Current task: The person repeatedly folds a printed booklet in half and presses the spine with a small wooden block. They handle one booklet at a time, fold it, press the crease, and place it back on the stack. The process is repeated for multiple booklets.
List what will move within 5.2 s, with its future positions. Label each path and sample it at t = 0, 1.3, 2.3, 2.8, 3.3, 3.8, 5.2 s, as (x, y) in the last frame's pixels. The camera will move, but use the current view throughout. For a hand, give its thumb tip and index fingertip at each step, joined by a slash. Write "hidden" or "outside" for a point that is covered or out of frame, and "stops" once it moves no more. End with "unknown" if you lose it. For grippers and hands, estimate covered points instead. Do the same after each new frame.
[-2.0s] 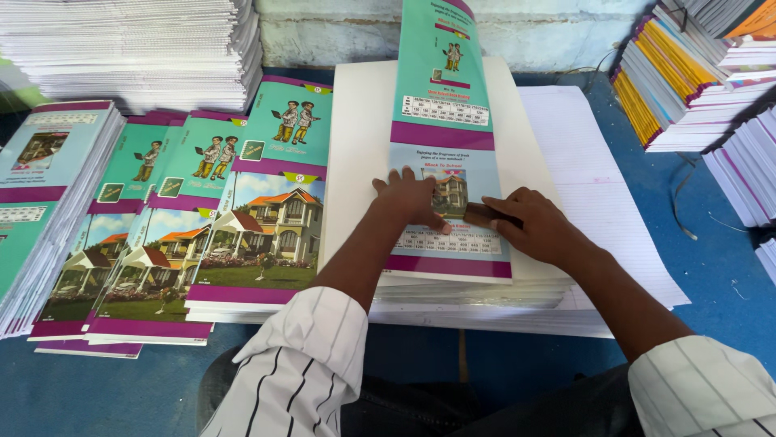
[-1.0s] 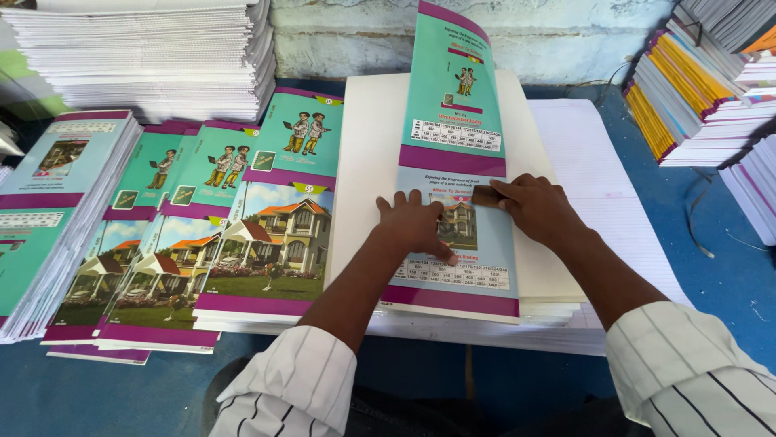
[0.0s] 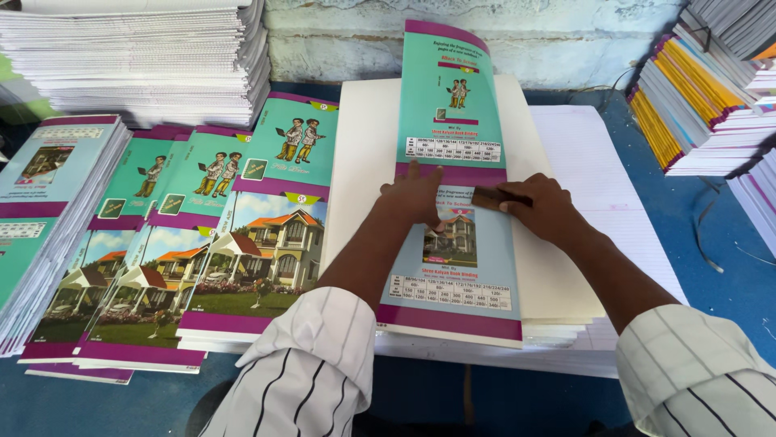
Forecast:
small dark wooden block: (500, 200) (496, 132) (503, 92) (493, 129) (498, 187) (505, 209) (584, 225)
left hand: (441, 234)/(438, 168) (439, 235)/(430, 188) (440, 242)/(429, 180) (440, 238)/(432, 178) (442, 236)/(432, 181) (441, 230)/(431, 191) (511, 238)/(458, 186)
right hand: (504, 207)/(500, 186) (500, 141)/(497, 122) (499, 101)/(506, 94) (494, 140)/(496, 123) (502, 198)/(501, 175) (507, 220)/(507, 197) (543, 221)/(566, 212)

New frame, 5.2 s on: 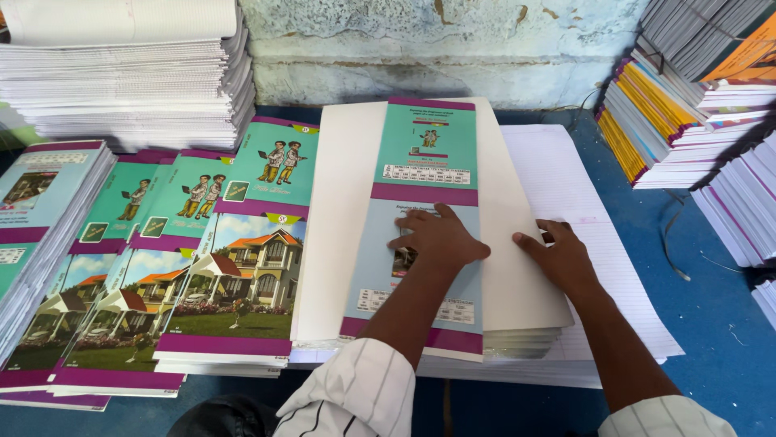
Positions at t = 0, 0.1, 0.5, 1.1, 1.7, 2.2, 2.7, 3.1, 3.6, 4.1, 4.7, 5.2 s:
teal and purple printed booklet cover: (424, 198) (422, 198) (401, 190) (322, 155) (253, 185) (246, 214) (259, 211) stops
teal and purple booklet cover with white reverse: hidden hidden (427, 208) (427, 208) (427, 208) (427, 208) (428, 209) (430, 202) (436, 207) (476, 208) (472, 211) (477, 184)
left hand: (486, 254)/(435, 205) (485, 255)/(437, 203) (452, 229)/(448, 229) (318, 149)/(308, 144) (192, 184)/(211, 168) (182, 229)/(185, 218) (273, 231)/(261, 217) (318, 219)/(308, 219) (333, 227)/(319, 217) (371, 227)/(354, 215) (386, 227)/(370, 226) (386, 227)/(394, 216)
right hand: (516, 237)/(539, 227) (517, 237)/(540, 226) (519, 237)/(537, 228) (517, 236)/(533, 229) (519, 239)/(535, 230) (518, 238)/(534, 224) (525, 236)/(541, 218) (539, 222)/(541, 215) (543, 231)/(549, 215) (596, 190)/(588, 187) (536, 190)/(527, 173) (445, 222)/(442, 195)

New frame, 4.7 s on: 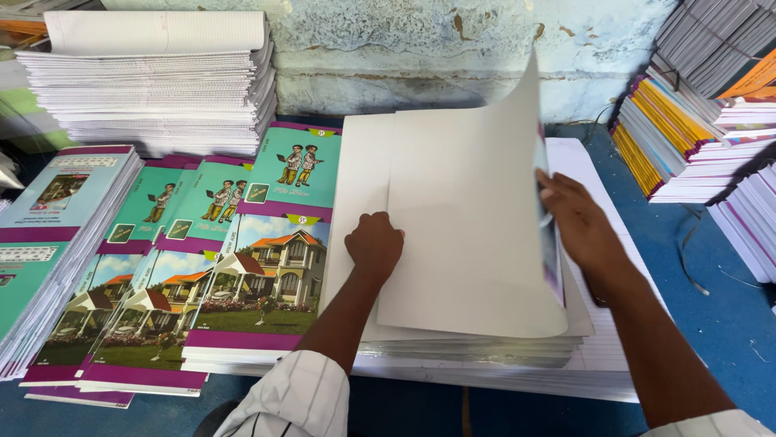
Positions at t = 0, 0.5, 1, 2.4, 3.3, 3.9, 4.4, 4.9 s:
teal and purple booklet cover with white reverse: (485, 218) (490, 193) (458, 183) (443, 183) (440, 187) stops
left hand: (400, 233)/(385, 232) (400, 233)/(408, 222) (417, 201)/(416, 213) (399, 220)/(376, 208) (386, 215)/(385, 204) (423, 237)/(411, 218) (425, 242)/(419, 211) (425, 241)/(420, 212)
right hand: (551, 197)/(542, 182) (461, 228)/(458, 201) (425, 236)/(423, 209) (443, 198)/(456, 170) (439, 207)/(451, 177) (440, 215)/(451, 189) (478, 203)/(479, 187) (584, 250)/(604, 239)

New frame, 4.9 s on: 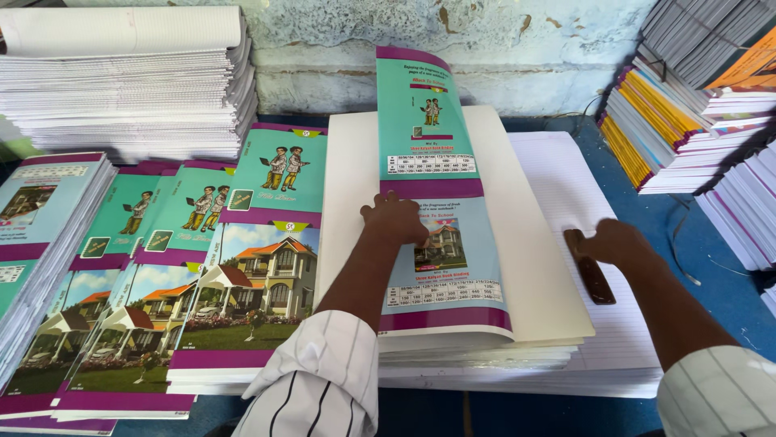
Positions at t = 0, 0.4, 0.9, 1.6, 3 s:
small dark wooden block: (589, 266) (586, 250) (481, 215) (465, 165) (463, 123)
left hand: (418, 247)/(412, 216) (426, 248)/(411, 215) (429, 253)/(412, 216) stops
right hand: (578, 249)/(597, 236) (582, 255)/(591, 251) (498, 222)/(482, 199) (476, 180)/(470, 159) (470, 141)/(471, 121)

